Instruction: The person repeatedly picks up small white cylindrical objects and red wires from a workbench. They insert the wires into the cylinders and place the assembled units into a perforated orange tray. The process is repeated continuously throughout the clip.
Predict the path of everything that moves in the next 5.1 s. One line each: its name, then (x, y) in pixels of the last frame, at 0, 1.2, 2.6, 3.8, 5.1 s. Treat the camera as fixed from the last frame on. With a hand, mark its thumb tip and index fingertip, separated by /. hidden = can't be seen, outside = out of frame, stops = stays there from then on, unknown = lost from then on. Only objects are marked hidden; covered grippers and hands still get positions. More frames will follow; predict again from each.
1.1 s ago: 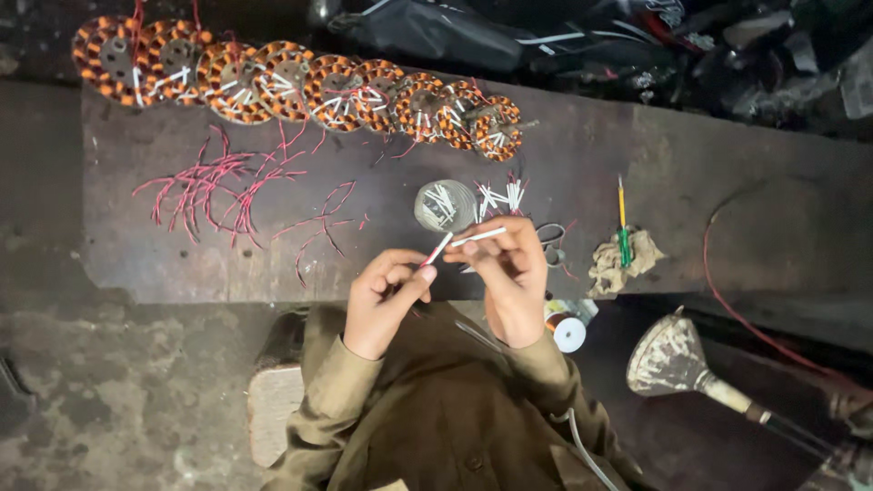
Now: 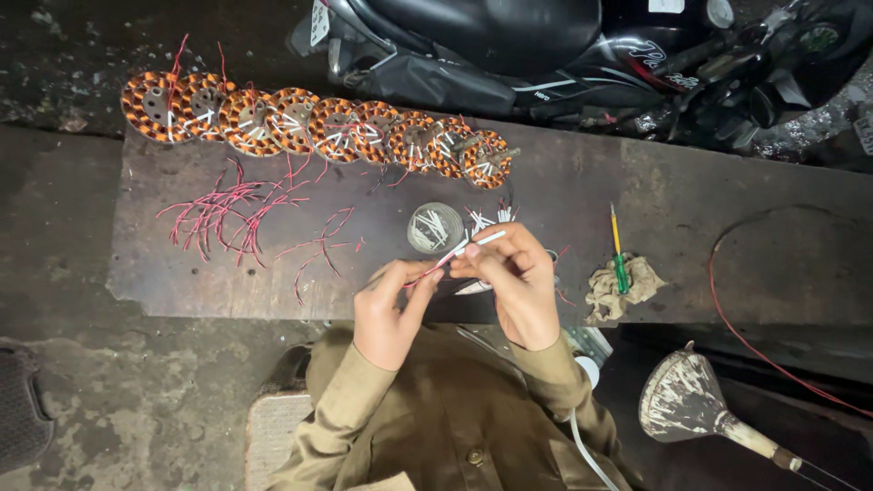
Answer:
white cylindrical sleeve: (453, 252) (469, 241) (372, 173) (474, 202) hidden
white cylindrical sleeve: (486, 240) (506, 231) (397, 163) (494, 207) hidden
short red wire: (427, 273) (447, 248) (391, 192) (461, 181) hidden
left hand: (433, 275)/(429, 269) (439, 256)/(437, 252) (394, 196)/(404, 193) (484, 226)/(493, 210) (335, 215)/(330, 210)
right hand: (476, 252)/(475, 242) (490, 245)/(492, 234) (426, 240)/(418, 221) (507, 230)/(487, 253) unknown

